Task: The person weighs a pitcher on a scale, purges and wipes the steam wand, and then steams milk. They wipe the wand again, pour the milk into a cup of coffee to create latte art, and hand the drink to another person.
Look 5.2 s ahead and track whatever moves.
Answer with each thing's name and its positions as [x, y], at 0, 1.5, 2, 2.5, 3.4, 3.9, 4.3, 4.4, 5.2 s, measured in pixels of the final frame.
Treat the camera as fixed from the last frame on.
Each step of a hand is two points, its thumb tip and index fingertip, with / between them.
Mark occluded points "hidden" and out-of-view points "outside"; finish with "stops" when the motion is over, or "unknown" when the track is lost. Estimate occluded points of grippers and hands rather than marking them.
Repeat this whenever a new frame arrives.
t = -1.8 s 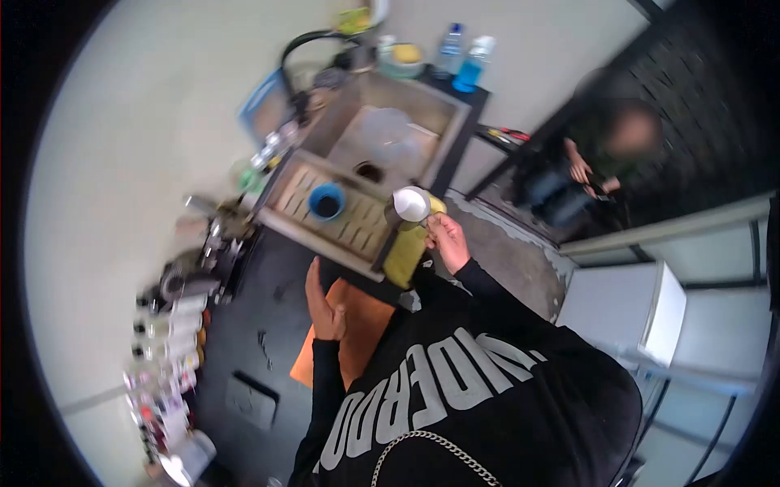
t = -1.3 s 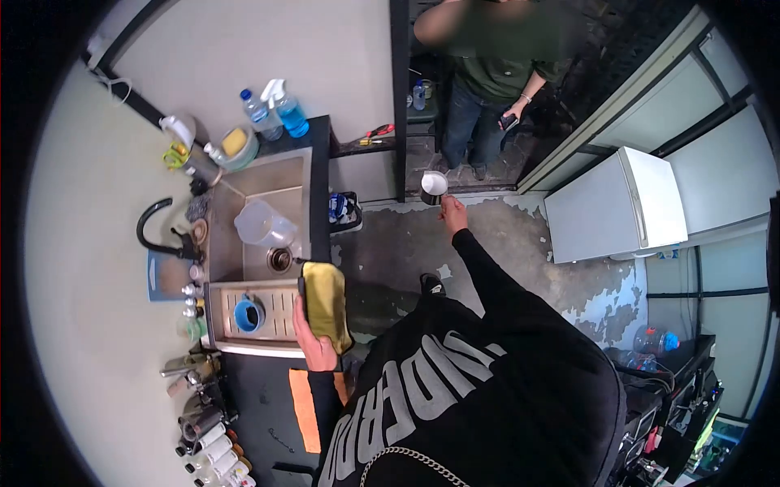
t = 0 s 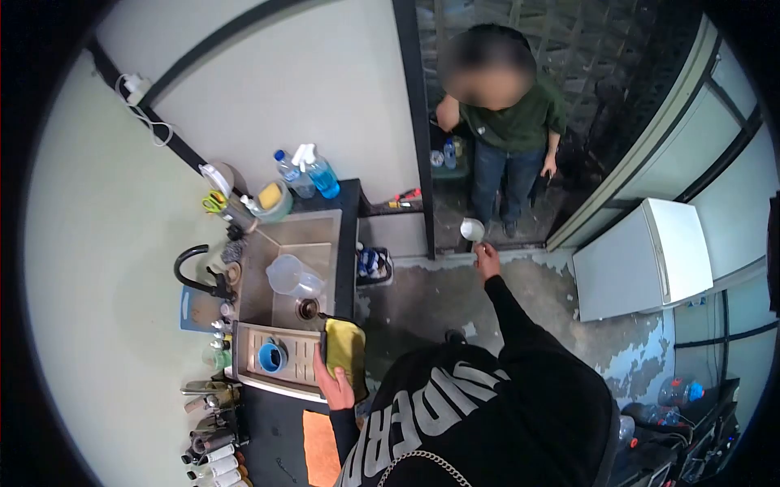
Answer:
steel milk pitcher: [470, 234] [254, 265] [244, 272] [272, 299] [272, 304] [272, 301] [234, 346] [227, 359] [225, 429]
blue coffee cup: [272, 357] [272, 357] [264, 360] [238, 438] [296, 457] [293, 452] [262, 437] [254, 438] [246, 456]
left hand: [338, 365]/[316, 347] [287, 352]/[247, 368] [277, 356]/[248, 363] [241, 463]/[224, 429] outside/[285, 454] [286, 483]/[286, 451] [258, 467]/[258, 436] [250, 467]/[250, 436] [243, 481]/[238, 449]
right hand: [477, 242]/[478, 251] [266, 251]/[264, 243] [252, 257]/[250, 248] [277, 288]/[276, 281] [267, 293]/[269, 284] [272, 289]/[272, 282] [230, 333]/[228, 325] [220, 347]/[218, 336] [217, 423]/[207, 412]

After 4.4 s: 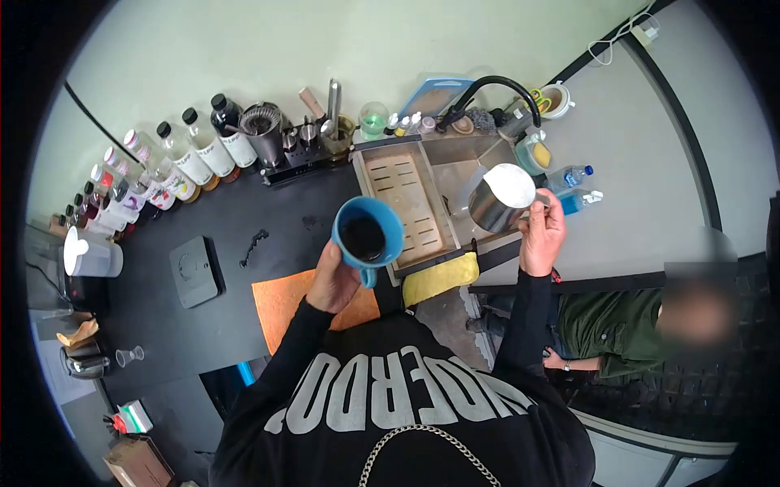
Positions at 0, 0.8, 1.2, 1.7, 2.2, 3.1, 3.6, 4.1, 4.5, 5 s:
steel milk pitcher: [502, 197] [444, 221] [435, 221] [427, 222] [426, 225] [434, 221] [435, 220] [436, 219] [436, 218] [444, 215]
blue coffee cup: [368, 233] [358, 242] [357, 242] [355, 241] [355, 242] [361, 235] [363, 229] [368, 222] [370, 222] [377, 223]
left hand: [329, 245]/[360, 221] [326, 258]/[351, 218] [329, 254]/[353, 218] [328, 256]/[351, 220] [328, 254]/[352, 220] [333, 250]/[358, 217] [333, 244]/[360, 214] [333, 235]/[362, 207] [340, 236]/[364, 209] [346, 238]/[371, 211]
right hand: [535, 201]/[534, 191] [476, 221]/[480, 199] [466, 221]/[469, 197] [456, 221]/[458, 198] [456, 223]/[457, 201] [464, 218]/[465, 196] [469, 220]/[468, 196] [471, 220]/[468, 196] [474, 218]/[469, 195] [480, 214]/[478, 191]

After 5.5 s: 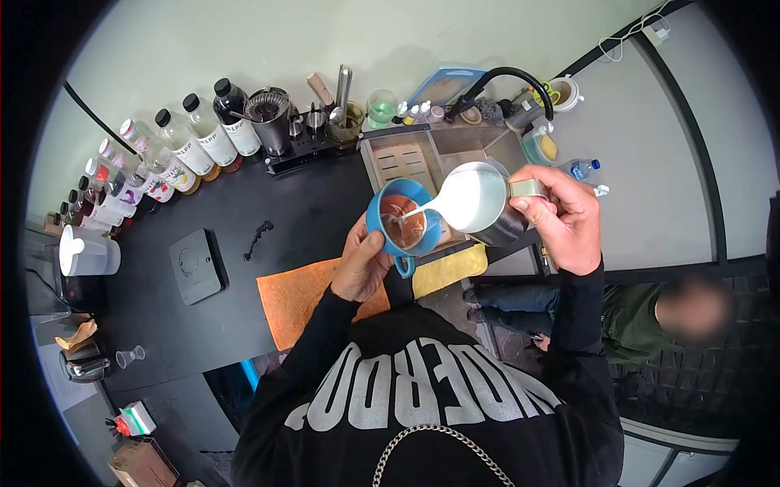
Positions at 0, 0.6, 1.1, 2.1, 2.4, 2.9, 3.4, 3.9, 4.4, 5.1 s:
steel milk pitcher: [479, 202] [484, 196] [490, 195] [496, 204] [495, 209] [498, 209] [489, 216] [476, 220] stops
left hand: [372, 228]/[397, 204] [378, 233]/[400, 204] [378, 230]/[398, 201] [380, 229]/[399, 201] [383, 230]/[401, 202] [387, 231]/[403, 202] [387, 235]/[404, 203] stops
right hand: [520, 201]/[514, 179] [518, 196]/[518, 175] [522, 194]/[523, 174] [530, 205]/[530, 186] [527, 207]/[527, 188] [530, 210]/[530, 191] [519, 215]/[519, 197] [506, 218]/[504, 201] stops

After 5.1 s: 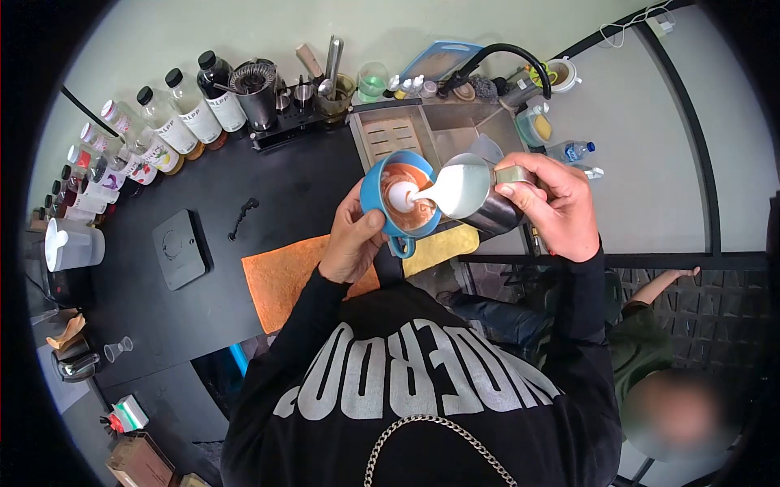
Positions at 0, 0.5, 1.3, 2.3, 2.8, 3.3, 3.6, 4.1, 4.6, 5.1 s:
steel milk pitcher: [474, 191] [477, 191] [493, 174] outside [355, 127] hidden hidden hidden hidden [324, 158]
blue coffee cup: [400, 195] [400, 193] [399, 187] [382, 184] [353, 189] [357, 180] [370, 174] [379, 165] [387, 171] [399, 175]
left hand: [377, 212]/[391, 173] [371, 210]/[392, 175] [359, 197]/[392, 173] [325, 198]/[372, 172] [295, 207]/[348, 175] [299, 194]/[354, 161] [319, 188]/[370, 148] [333, 177]/[387, 141] [329, 179]/[377, 151] [330, 186]/[392, 162]
right hand: [505, 190]/[501, 172] [513, 188]/[508, 171] [530, 170]/[529, 147] outside [379, 144]/[376, 139] [351, 180]/[348, 166] [403, 198]/[393, 196] [451, 217]/[439, 214] [454, 214]/[444, 209] [466, 210]/[460, 197]

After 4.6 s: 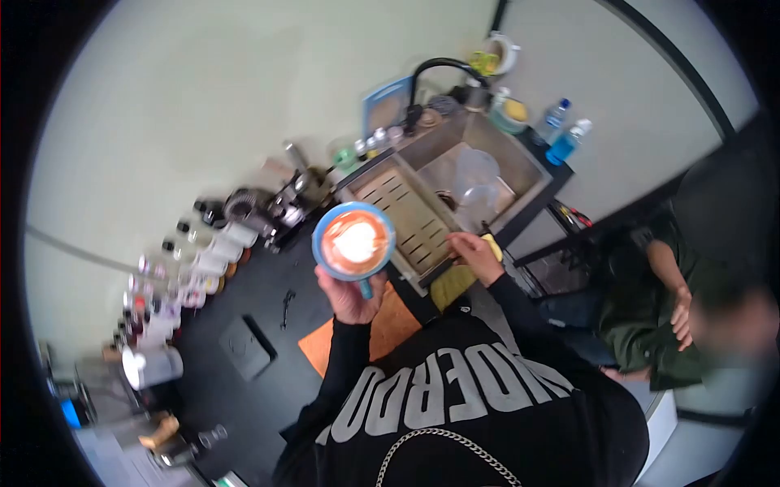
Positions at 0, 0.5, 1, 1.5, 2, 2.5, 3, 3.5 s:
blue coffee cup: [353, 241] [363, 240] [433, 242] [554, 288] [609, 341] [617, 357] [617, 358] [623, 356]
left hand: [307, 268]/[343, 227] [312, 272]/[358, 230] [377, 245]/[430, 230] [515, 260]/[553, 274] [598, 312]/[612, 334] [594, 335]/[587, 344] [569, 334]/[567, 344] [542, 340]/[534, 350]
right hand: [453, 240]/[446, 239] [450, 236]/[443, 226] [460, 291]/[462, 211] [549, 325]/[584, 270] [599, 364]/[627, 335] [603, 366]/[627, 355] [604, 365]/[626, 357] [609, 365]/[631, 354]

